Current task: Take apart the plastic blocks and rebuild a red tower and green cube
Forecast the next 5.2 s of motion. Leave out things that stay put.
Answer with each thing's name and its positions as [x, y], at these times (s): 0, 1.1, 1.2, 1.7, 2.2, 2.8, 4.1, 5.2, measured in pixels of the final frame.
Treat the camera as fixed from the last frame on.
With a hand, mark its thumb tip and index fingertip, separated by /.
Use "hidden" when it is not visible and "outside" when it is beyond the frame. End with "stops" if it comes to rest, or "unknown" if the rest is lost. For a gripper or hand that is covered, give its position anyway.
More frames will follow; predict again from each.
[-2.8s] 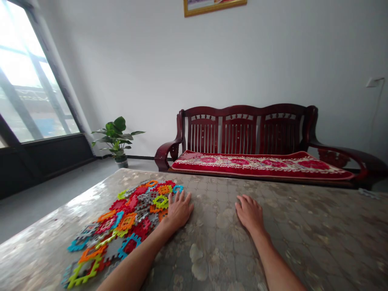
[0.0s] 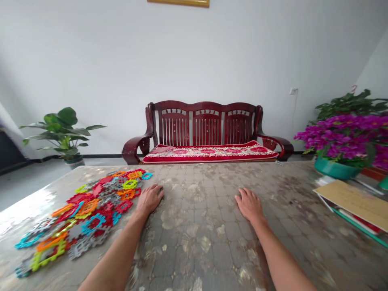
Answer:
pile of colorful plastic blocks: [91, 210] [91, 210] [91, 210] [91, 210] [91, 210] [91, 210] [94, 215] [117, 210]
left hand: [163, 191]/[163, 188] [162, 193]/[163, 187] [162, 193]/[163, 187] [161, 194]/[163, 188] [161, 194]/[163, 188] [160, 195]/[161, 188] [74, 201]/[76, 202] [105, 203]/[108, 199]
right hand: [238, 196]/[239, 190] [238, 196]/[240, 191] [239, 196]/[240, 191] [239, 198]/[241, 192] [240, 198]/[240, 193] [226, 195]/[225, 192] stops

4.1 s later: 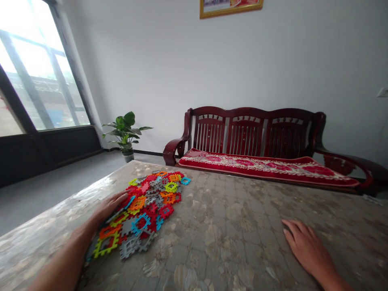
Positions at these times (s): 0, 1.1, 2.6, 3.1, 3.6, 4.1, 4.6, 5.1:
pile of colorful plastic blocks: [141, 210] [159, 211] [199, 209] [209, 208] [211, 209] [210, 206] [216, 207] [217, 210]
left hand: [129, 193]/[129, 193] [152, 201]/[153, 197] [213, 203]/[211, 199] [228, 196]/[226, 194] [214, 192]/[215, 190] [217, 202]/[218, 195] [212, 189]/[211, 185] [219, 199]/[216, 192]
right hand: [286, 230]/[281, 222] [286, 229]/[281, 222] [286, 228]/[280, 221] [286, 229]/[279, 221] [273, 229]/[267, 214] outside/[226, 273] [267, 243]/[261, 244] [284, 221]/[276, 221]

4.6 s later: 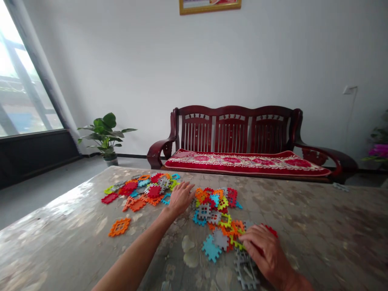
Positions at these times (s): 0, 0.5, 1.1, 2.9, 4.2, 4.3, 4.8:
pile of colorful plastic blocks: [197, 210] [200, 213] [206, 212] [208, 221] [209, 229] stops
left hand: [195, 191]/[195, 186] [202, 200]/[200, 193] [172, 173]/[169, 169] [192, 184]/[193, 186] [137, 212]/[138, 203] [142, 213]/[142, 203] [142, 184]/[137, 178]
right hand: [245, 242]/[240, 244] [263, 217]/[257, 218] [271, 216]/[265, 216] stops

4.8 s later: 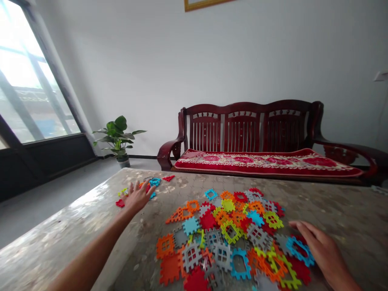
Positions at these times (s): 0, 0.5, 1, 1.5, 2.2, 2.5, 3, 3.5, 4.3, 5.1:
pile of colorful plastic blocks: [224, 237] [227, 235] [222, 234] [221, 233] [221, 233] [223, 234] [229, 232] [235, 234] [239, 238] [239, 245]
left hand: [154, 186]/[149, 180] [154, 181]/[147, 181] [170, 201]/[167, 194] unknown
right hand: [298, 224]/[289, 225] [296, 225]/[290, 227] [294, 224]/[287, 226] [294, 223]/[288, 226] [296, 224]/[290, 227] [297, 224]/[290, 226] [268, 199]/[264, 193] [254, 202]/[248, 197] [271, 203]/[266, 197] [261, 208]/[254, 201]

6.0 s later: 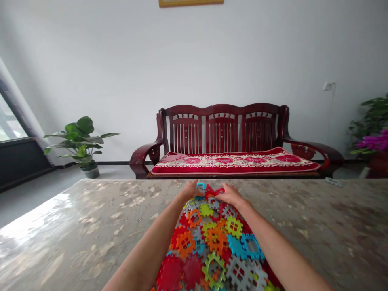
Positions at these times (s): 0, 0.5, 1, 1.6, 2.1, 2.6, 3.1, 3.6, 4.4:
pile of colorful plastic blocks: [212, 240] [210, 239] [208, 240] [213, 277] [216, 290] outside [219, 287] [217, 278] [217, 259]
left hand: [206, 196]/[202, 180] [207, 198]/[205, 191] [203, 198]/[204, 184] [201, 235]/[206, 224] [198, 283]/[200, 239] [182, 284]/[190, 251] [154, 281]/[170, 254] outside [182, 236]/[184, 232]

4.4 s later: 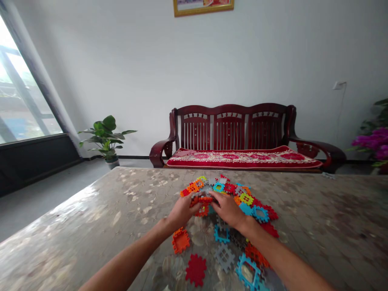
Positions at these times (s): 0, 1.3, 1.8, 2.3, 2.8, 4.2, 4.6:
left hand: [200, 203]/[201, 202] [194, 198]/[201, 188] [194, 198]/[198, 185] [227, 238]/[230, 207] [234, 227]/[239, 206] outside/[264, 252] [256, 288]/[251, 243]
right hand: [213, 202]/[205, 192] [245, 211]/[238, 204] [261, 204]/[260, 196] unknown

